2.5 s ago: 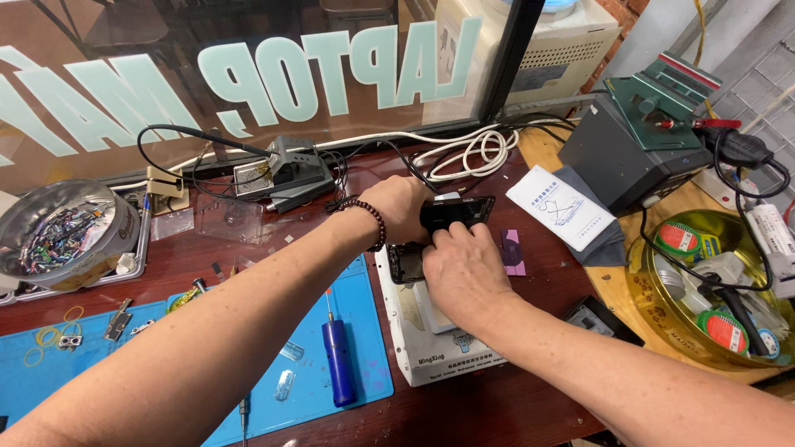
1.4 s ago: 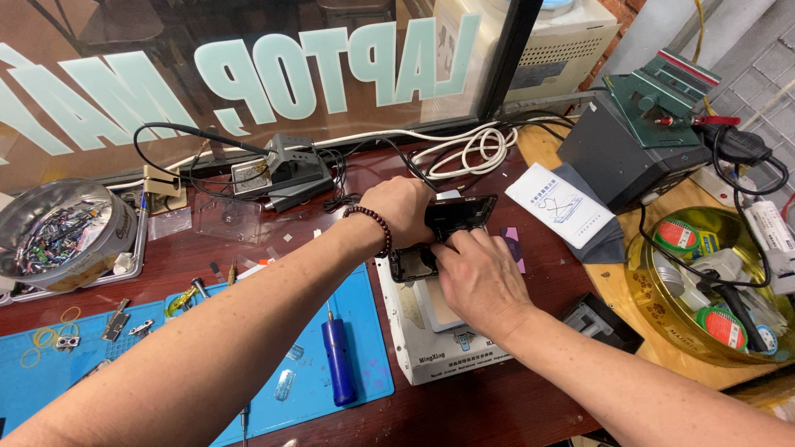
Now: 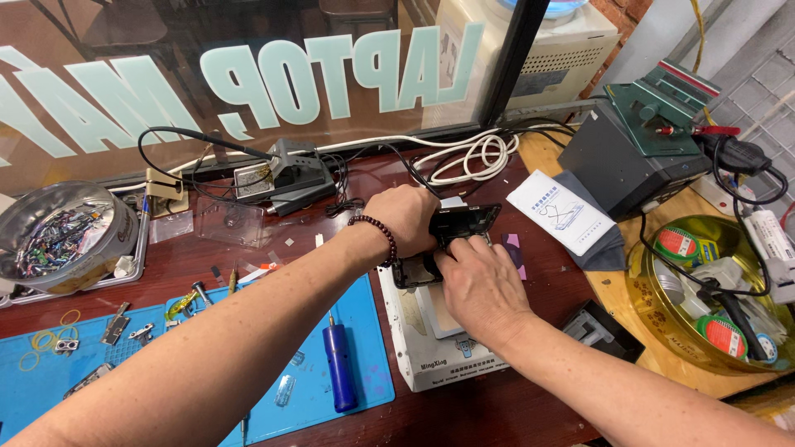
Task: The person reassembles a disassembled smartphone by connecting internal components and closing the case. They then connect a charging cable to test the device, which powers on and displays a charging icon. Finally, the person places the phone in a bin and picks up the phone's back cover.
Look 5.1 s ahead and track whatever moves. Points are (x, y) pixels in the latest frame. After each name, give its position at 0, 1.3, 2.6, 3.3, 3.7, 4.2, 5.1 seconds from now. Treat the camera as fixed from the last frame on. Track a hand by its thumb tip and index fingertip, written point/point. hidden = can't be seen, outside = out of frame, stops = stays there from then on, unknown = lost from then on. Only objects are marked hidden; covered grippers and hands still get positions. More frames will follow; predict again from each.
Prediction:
left hand: (429, 237)/(424, 223) (430, 244)/(426, 227) (411, 238)/(417, 224) stops
right hand: (451, 273)/(447, 269) (462, 274)/(448, 260) (437, 278)/(438, 278) (437, 262)/(437, 255) (434, 261)/(436, 259) (439, 273)/(436, 260) (432, 276)/(432, 263)

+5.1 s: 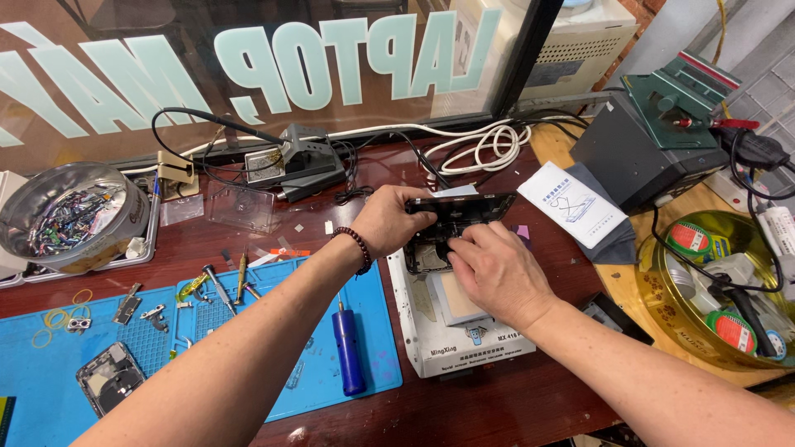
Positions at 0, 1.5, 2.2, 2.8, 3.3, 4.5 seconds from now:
black smartphone: (452, 231) (458, 237) (457, 233) (475, 236) (484, 232) (450, 236)
black phone battery with pink adhesive film: (523, 235) (523, 235) (523, 235) (523, 235) (543, 246) (448, 260)
left hand: (433, 218)/(435, 209) (436, 222)/(440, 213) (433, 220)/(435, 212) (434, 223)/(442, 215) (440, 181)/(453, 199) (413, 182)/(428, 204)
right hand: (453, 258)/(453, 245) (464, 248)/(468, 239) (476, 238)/(474, 231) (559, 267)/(568, 263) (524, 265)/(561, 244) (476, 267)/(463, 246)

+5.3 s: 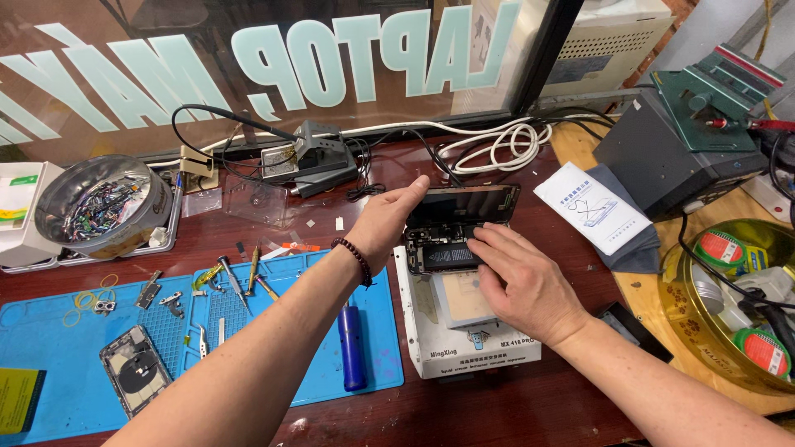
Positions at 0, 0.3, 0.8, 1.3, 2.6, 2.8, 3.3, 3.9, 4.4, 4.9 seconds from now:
black smartphone: (457, 230) (458, 228) (458, 227) (451, 228) (468, 249) (469, 245) (477, 241) (477, 243) (467, 240) (464, 246)
left hand: (422, 180)/(437, 200) (423, 178)/(438, 203) (423, 178)/(440, 201) (420, 178)/(435, 204) (438, 282)/(436, 234) (441, 251)/(396, 208) (448, 253)/(426, 250) (446, 238)/(447, 235) (432, 236)/(440, 233) (424, 223)/(433, 226)
right hand: (484, 268)/(474, 243) (484, 266)/(476, 249) (476, 255)/(467, 241) (452, 255)/(450, 244) (508, 220)/(503, 219) (500, 230)/(498, 218) (510, 232)/(502, 229) (519, 228)/(510, 243) (508, 219)/(504, 226) (515, 209)/(511, 209)

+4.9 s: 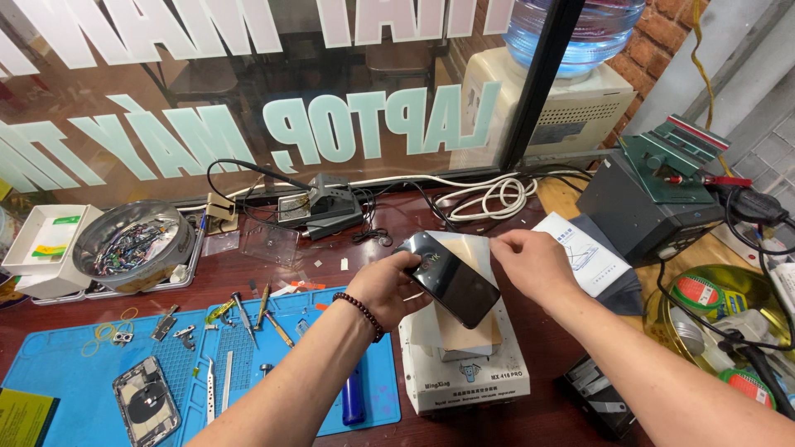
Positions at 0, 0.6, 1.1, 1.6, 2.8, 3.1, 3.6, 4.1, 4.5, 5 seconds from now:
black smartphone: (450, 278) (448, 260) (442, 265) (458, 257) (452, 262) (449, 261) (438, 258) stops
left hand: (416, 258)/(423, 261) (403, 232)/(443, 236) (414, 240)/(470, 246) (425, 234)/(483, 240) (419, 239)/(473, 242) (416, 236)/(472, 239) (400, 237)/(461, 237) stops
right hand: (490, 248)/(489, 249) (472, 250)/(468, 231) (481, 252)/(465, 238) (497, 246)/(484, 234) (474, 260)/(463, 238) (473, 261)/(457, 237) (461, 261)/(446, 235) (456, 269)/(439, 243) stops

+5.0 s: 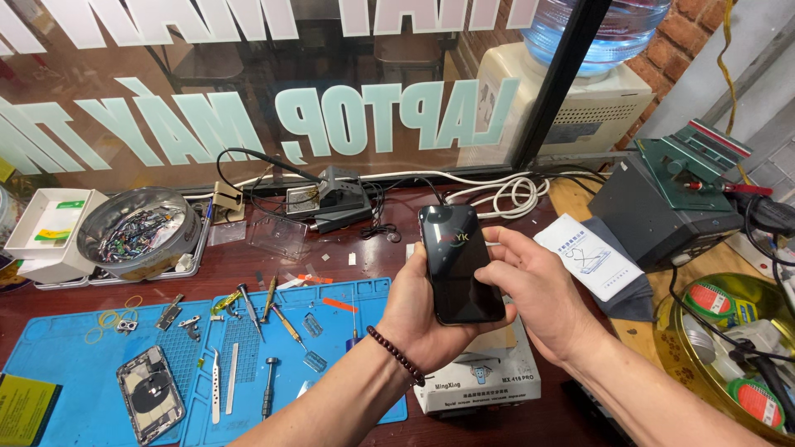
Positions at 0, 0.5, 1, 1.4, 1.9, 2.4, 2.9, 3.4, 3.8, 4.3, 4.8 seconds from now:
black smartphone: (461, 263) (455, 265) (459, 272) (461, 271) (464, 267) (461, 260) (406, 257) (367, 263) (391, 267) (395, 280) (394, 288)
black phone battery with pink adhesive film: hidden hidden hidden hidden hidden hidden hidden hidden (384, 276) (396, 294) (395, 301)
left hand: (425, 239)/(486, 243) (425, 239)/(488, 241) (418, 245)/(492, 249) (429, 245)/(493, 248) (434, 241)/(496, 245) (417, 232)/(489, 242) (379, 234)/(423, 236) (346, 244)/(386, 240) (366, 251)/(406, 254) (388, 266)/(399, 261) (394, 268)/(395, 267)
right hand: (484, 273)/(466, 241) (477, 277)/(457, 245) (482, 284)/(461, 252) (482, 283)/(463, 251) (484, 278)/(465, 247) (491, 246)/(481, 234) (397, 264)/(432, 217) (343, 284)/(397, 210) (376, 274)/(418, 220) (402, 268)/(401, 238) (392, 283)/(405, 242)

